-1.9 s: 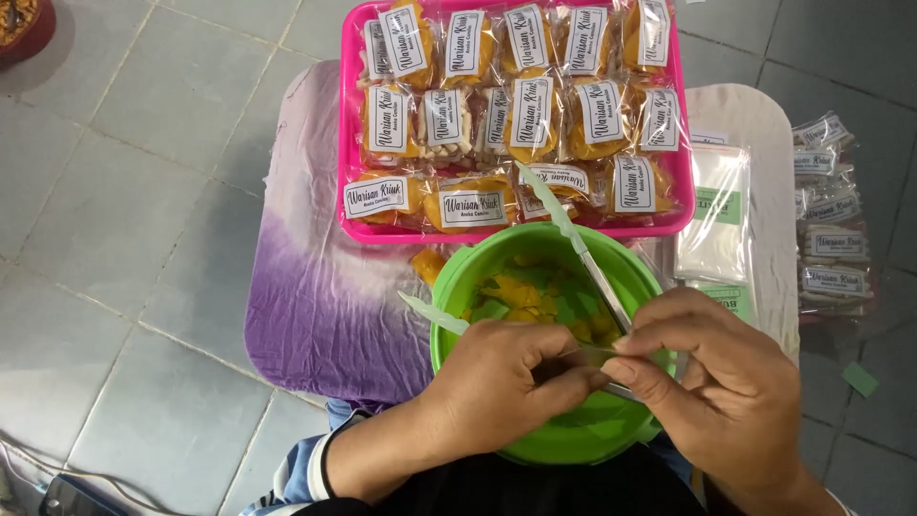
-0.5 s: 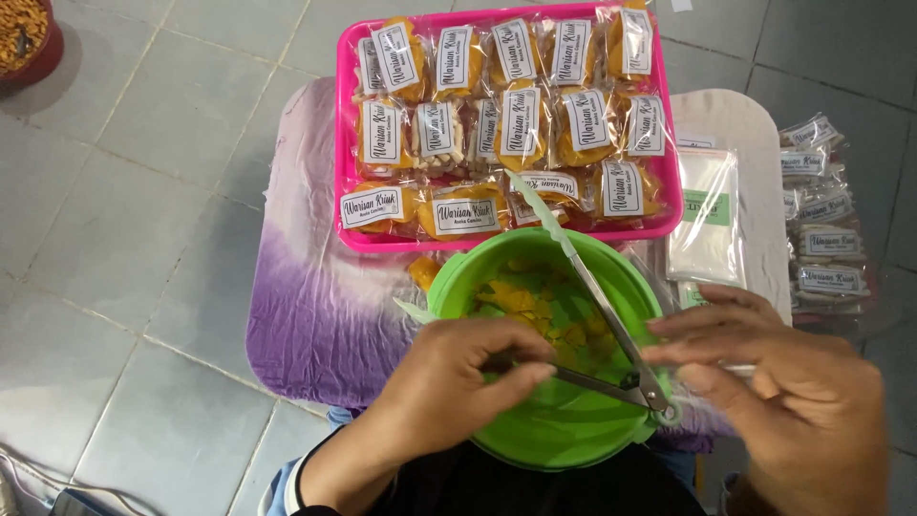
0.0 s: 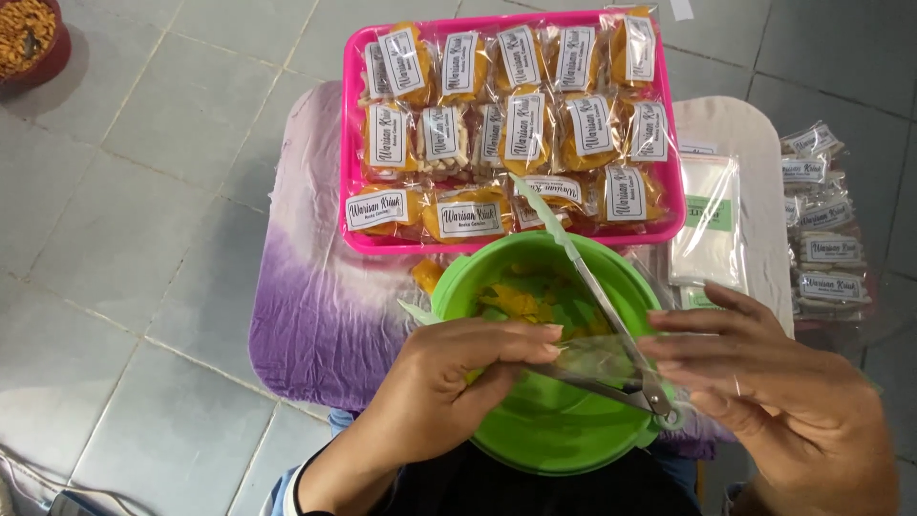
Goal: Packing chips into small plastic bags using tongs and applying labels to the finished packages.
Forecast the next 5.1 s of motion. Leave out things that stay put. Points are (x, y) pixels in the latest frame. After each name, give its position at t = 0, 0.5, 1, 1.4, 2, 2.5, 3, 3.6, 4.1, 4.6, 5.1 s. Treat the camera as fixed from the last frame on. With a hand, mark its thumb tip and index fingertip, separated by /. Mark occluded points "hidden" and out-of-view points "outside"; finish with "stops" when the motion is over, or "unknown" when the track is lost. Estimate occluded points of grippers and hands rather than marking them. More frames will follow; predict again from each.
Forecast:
small clear plastic bag: (599, 365) (565, 382) (609, 400) (606, 399) (572, 370) (617, 374) (621, 375) (612, 409) (616, 419) (624, 414) (605, 371)
left hand: (506, 376)/(546, 354) (541, 457)/(554, 319) (561, 407)/(604, 297) (557, 411)/(600, 296) (506, 348)/(519, 331) (591, 370)/(603, 340) (561, 346)/(589, 306) (550, 404)/(586, 294) (550, 420)/(601, 309) (533, 402)/(585, 294) (507, 351)/(512, 319)
right hand: (683, 405)/(662, 377) (651, 438)/(626, 423) (628, 439)/(598, 404) (615, 435)/(589, 407) (672, 429)/(617, 379) (657, 412)/(597, 335) (612, 480)/(574, 396) (585, 427)/(580, 426) (585, 415)/(575, 415) (586, 431)/(575, 421) (621, 416)/(601, 382)

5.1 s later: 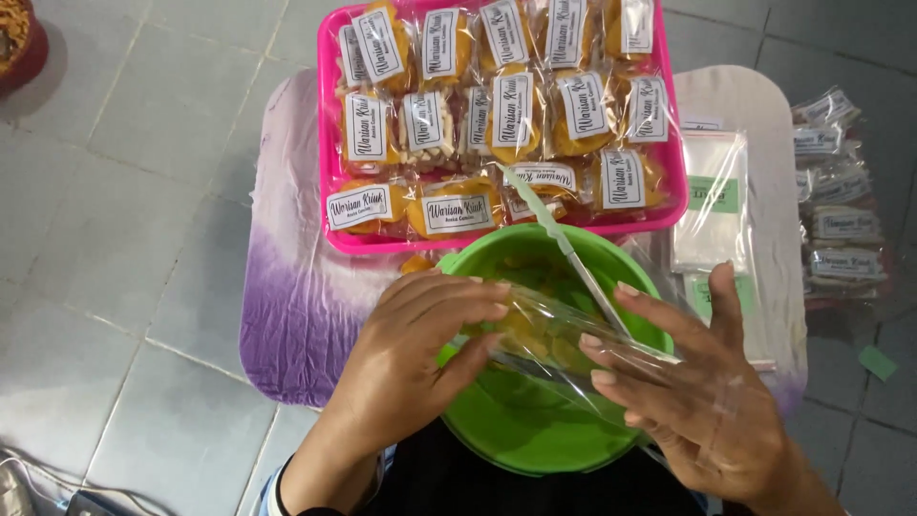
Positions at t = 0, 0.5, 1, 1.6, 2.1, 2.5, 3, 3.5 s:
small clear plastic bag: (602, 361) (610, 373) (607, 405) (581, 387) (523, 321) (508, 334) (516, 314) (517, 302)
metal tongs with mint green tips: (595, 294) (595, 294) (595, 294) (595, 294) (595, 294) (647, 284) (612, 301) (612, 284)
left hand: (496, 342)/(499, 309) (490, 351)/(496, 337) (542, 406)/(572, 329) (535, 376)/(550, 328) (491, 325)/(492, 280) (486, 318)/(471, 270) (489, 321)/(481, 261) (483, 320)/(479, 253)
right hand: (620, 406)/(597, 373) (605, 415)/(586, 390) (578, 419)/(569, 413) (583, 423)/(569, 413) (561, 387)/(607, 278) (732, 356)/(748, 261) (729, 336)/(701, 288) (730, 337)/(704, 278)

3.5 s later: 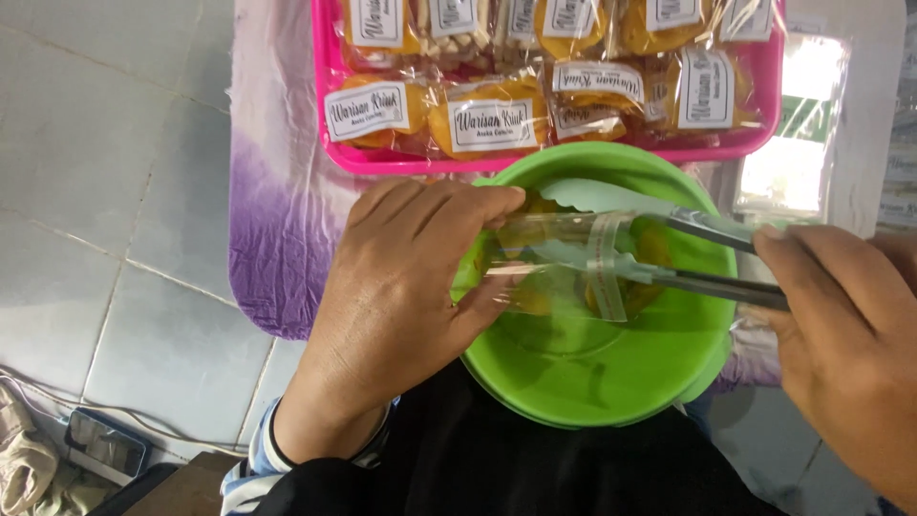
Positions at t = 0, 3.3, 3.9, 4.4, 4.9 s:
small clear plastic bag: (556, 265) (585, 298) (608, 349) (587, 331) (600, 343)
metal tongs with mint green tips: (702, 255) hidden hidden (813, 266) (843, 290)
small bunch of yellow chips: hidden hidden hidden (604, 276) (604, 297)
left hand: (508, 283)/(512, 198) (595, 284)/(654, 255) (600, 332)/(621, 305) (593, 340)/(595, 311) (597, 379)/(627, 325)

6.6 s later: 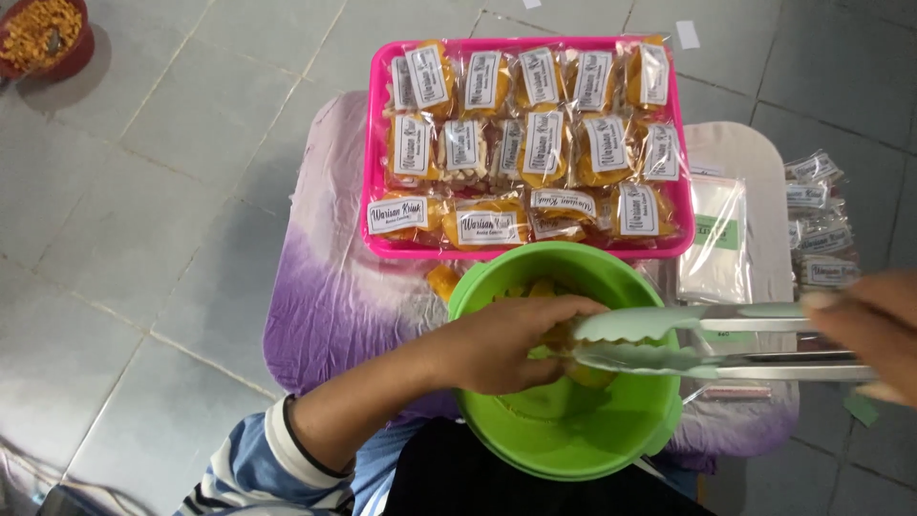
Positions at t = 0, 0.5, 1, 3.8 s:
small clear plastic bag: (556, 344) (519, 327) (522, 301) (508, 278)
metal tongs with mint green tips: (738, 341) (736, 350) (735, 358) (696, 378)
small bunch of yellow chips: (552, 344) (486, 330) (490, 320) (492, 316)
left hand: (549, 372)/(603, 319) (532, 374)/(548, 281) (528, 351)/(539, 262) (520, 316)/(510, 233)

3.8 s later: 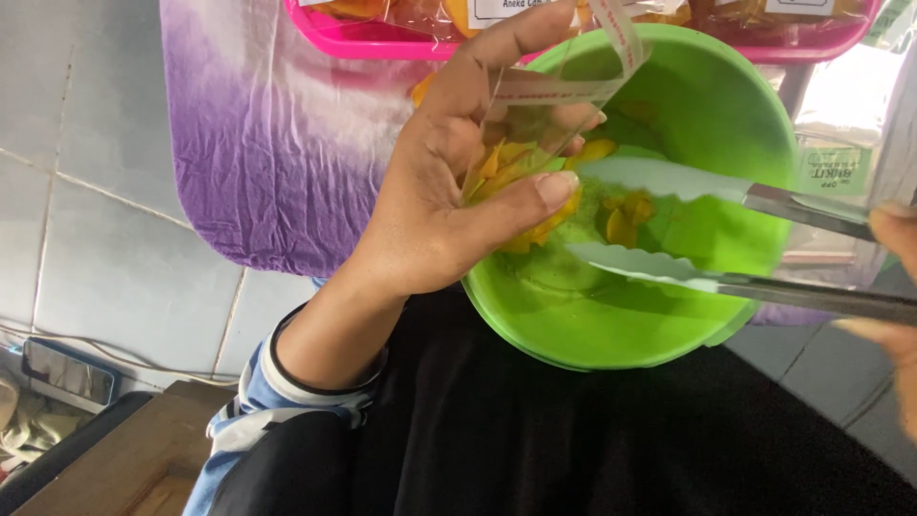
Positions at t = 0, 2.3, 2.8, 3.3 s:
small clear plastic bag: (545, 122) (621, 250) (596, 194) (586, 151)
metal tongs with mint green tips: (767, 247) hidden hidden (864, 248)
small bunch of yellow chips: (513, 193) (519, 247) (498, 215) (459, 183)
large bunch of yellow chips: (620, 215) hidden hidden (837, 73)
left hand: (561, 192)/(554, 23) (508, 301)/(619, 222) (489, 205)/(507, 101) (462, 143)/(487, 82)

